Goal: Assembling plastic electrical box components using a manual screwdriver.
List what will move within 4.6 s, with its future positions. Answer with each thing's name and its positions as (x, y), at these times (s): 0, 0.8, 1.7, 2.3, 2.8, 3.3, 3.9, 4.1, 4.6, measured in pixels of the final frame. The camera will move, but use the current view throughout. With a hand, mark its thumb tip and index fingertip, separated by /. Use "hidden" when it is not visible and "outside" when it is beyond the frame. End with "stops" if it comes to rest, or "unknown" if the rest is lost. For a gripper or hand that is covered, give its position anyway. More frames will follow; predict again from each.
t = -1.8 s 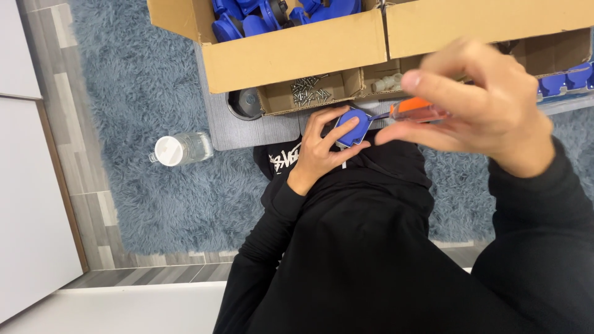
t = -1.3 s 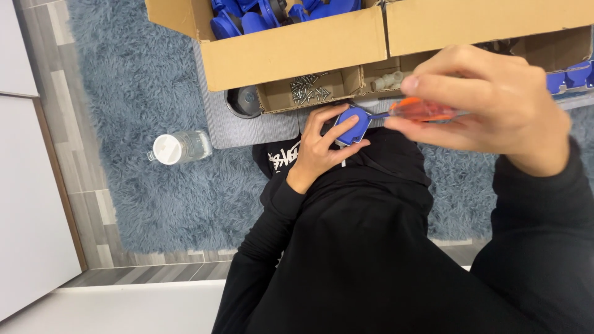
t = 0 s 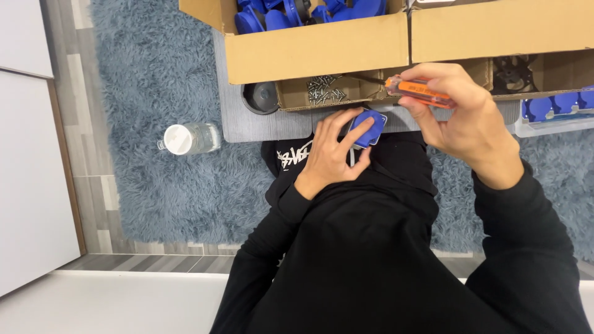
orange-handled screwdriver: (401, 86) (486, 123) (485, 138) (469, 108) (452, 105) (436, 109) (433, 119) (428, 113) (424, 118)
small metal screw: hidden (340, 111) (350, 135) (383, 122) (378, 123) stops
left hand: (369, 147)/(370, 118) (356, 139)/(332, 116) (351, 139)/(351, 129) (378, 147)/(366, 117) (371, 140)/(366, 118) stops
right hand: (403, 104)/(423, 95) (529, 133)/(569, 104) (527, 157)/(529, 115) (469, 120)/(548, 70) (446, 117)/(510, 61) (422, 123)/(462, 70) (457, 136)/(438, 92) (435, 136)/(436, 84) (414, 138)/(427, 85)

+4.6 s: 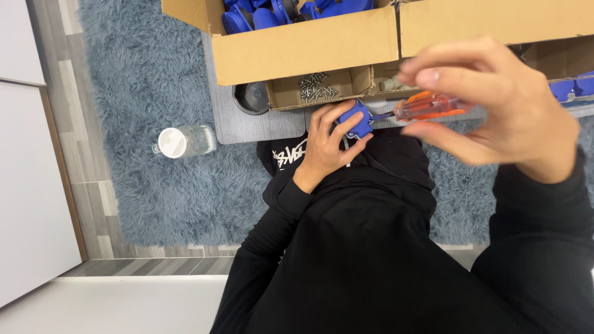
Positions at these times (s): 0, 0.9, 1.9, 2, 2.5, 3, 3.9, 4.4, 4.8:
orange-handled screwdriver: (418, 109) (420, 117) (415, 121) (414, 124) (413, 123) (410, 120) (408, 121) (414, 107) (406, 114)
right hand: (408, 129)/(418, 75) (449, 134)/(421, 95) (439, 134)/(413, 98) (423, 137)/(409, 104) (424, 140)/(410, 107) (400, 121)/(406, 93) (406, 129)/(399, 100) (409, 134)/(410, 81) (398, 125)/(400, 89)

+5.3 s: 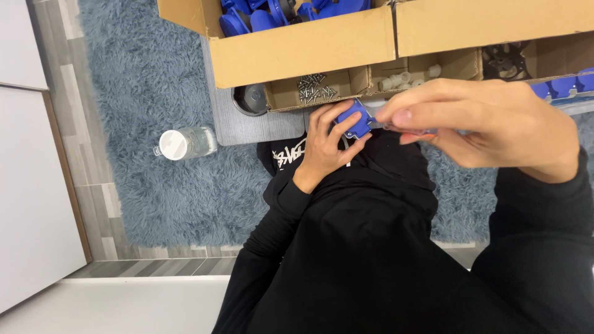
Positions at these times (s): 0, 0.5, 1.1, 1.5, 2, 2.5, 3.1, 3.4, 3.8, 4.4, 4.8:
orange-handled screwdriver: (401, 125) (401, 117) (470, 145) (371, 181) (389, 164) (381, 154) hidden hidden hidden hidden hidden
white socket box with blue lid: (354, 120) (352, 119) (353, 121) (350, 123) (357, 124) (367, 134) (395, 151) (388, 155) (384, 150) (381, 156) (387, 155)
left hand: (367, 133)/(359, 112) (367, 130)/(359, 111) (368, 129)/(360, 111) (365, 136)/(362, 112) (374, 138)/(354, 109) (385, 149)/(367, 116) (396, 177)/(387, 130) (386, 174)/(372, 123) (388, 173)/(378, 132) (380, 171)/(376, 134) (386, 186)/(374, 128)
right hand: (414, 134)/(399, 117) (394, 147)/(403, 97) (470, 167)/(504, 116) (361, 192)/(342, 171) (363, 169)/(363, 153) (377, 159)/(377, 151) (403, 163)/(403, 120) (388, 176)/(402, 139) (410, 160)/(398, 116) (390, 176)/(393, 132) (402, 172)/(399, 123)

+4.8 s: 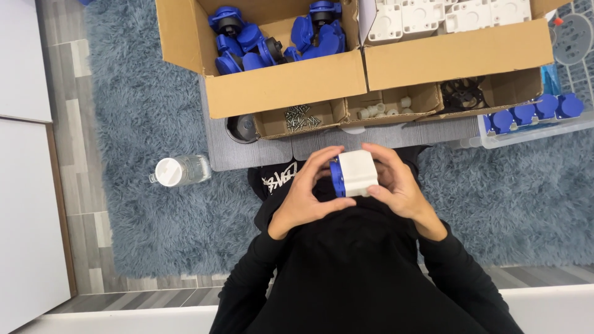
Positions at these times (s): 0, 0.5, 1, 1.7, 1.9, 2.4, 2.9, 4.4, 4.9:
left hand: (353, 201)/(340, 149) (352, 196)/(343, 158) (350, 196)/(341, 156) (351, 194)/(338, 152) (350, 193)/(336, 148) (347, 193)/(341, 157) (347, 194)/(335, 147) (346, 190)/(337, 150) (349, 196)/(338, 150)
right hand: (368, 189)/(365, 144) (363, 184)/(361, 144) (358, 193)/(356, 146) (360, 191)/(362, 142) (357, 185)/(361, 147) (362, 188)/(358, 144) (352, 196)/(355, 159) (356, 194)/(359, 154) (357, 195)/(355, 154)

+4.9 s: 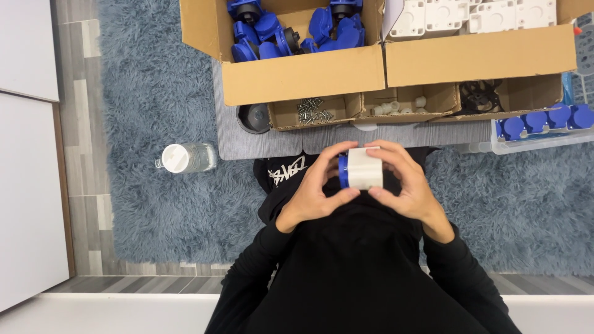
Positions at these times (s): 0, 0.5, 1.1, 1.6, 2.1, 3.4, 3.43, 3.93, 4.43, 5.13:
white socket box with blue lid: (361, 169) (362, 169) (345, 169) (348, 172) (382, 186) (527, 97) (527, 97) hidden hidden hidden
left hand: (360, 192)/(352, 145) (363, 192)/(357, 153) (352, 184)/(346, 152) (357, 190)/(340, 143) (367, 202)/(357, 160) (345, 178)/(354, 155) (339, 164)/(347, 139) (318, 55)/(322, 18) (328, 24)/(303, 18) (343, 180)/(333, 156)
right hand: (367, 191)/(368, 151) (372, 177)/(376, 138) (358, 193)/(359, 144) (357, 190)/(359, 147) (389, 204)/(383, 169) (517, 110)/(534, 83) (518, 115)/(534, 87) (515, 127)/(523, 124) (564, 120)/(555, 109) (467, 80)/(470, 73)

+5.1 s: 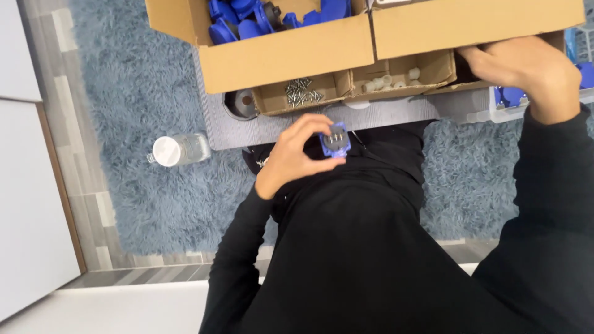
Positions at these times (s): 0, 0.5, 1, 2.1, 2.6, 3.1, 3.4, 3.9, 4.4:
blue socket cover with black terminal core: (335, 140) (339, 125) (338, 120) (336, 121) (338, 121) (339, 122) (338, 124) (342, 131) (345, 136)
black rubber gasket: hidden (508, 48) (366, 126) (336, 118) (338, 120) (339, 122) (338, 123) (342, 129) (346, 135)
left hand: (340, 159)/(328, 135) (345, 146)/(334, 118) (340, 143)/(331, 122) (326, 127)/(332, 124) (327, 129)/(331, 126) (333, 139)/(330, 134) (346, 139)/(331, 113) (347, 144)/(336, 117) (342, 147)/(332, 123)
right hand: (467, 40)/(470, 32) (511, 60)/(521, 50) (388, 127)/(386, 129) (348, 121)/(346, 120) (349, 123)/(347, 124) (354, 125)/(350, 127) (351, 129)/(349, 129) (356, 121)/(353, 117) (358, 130)/(357, 127)

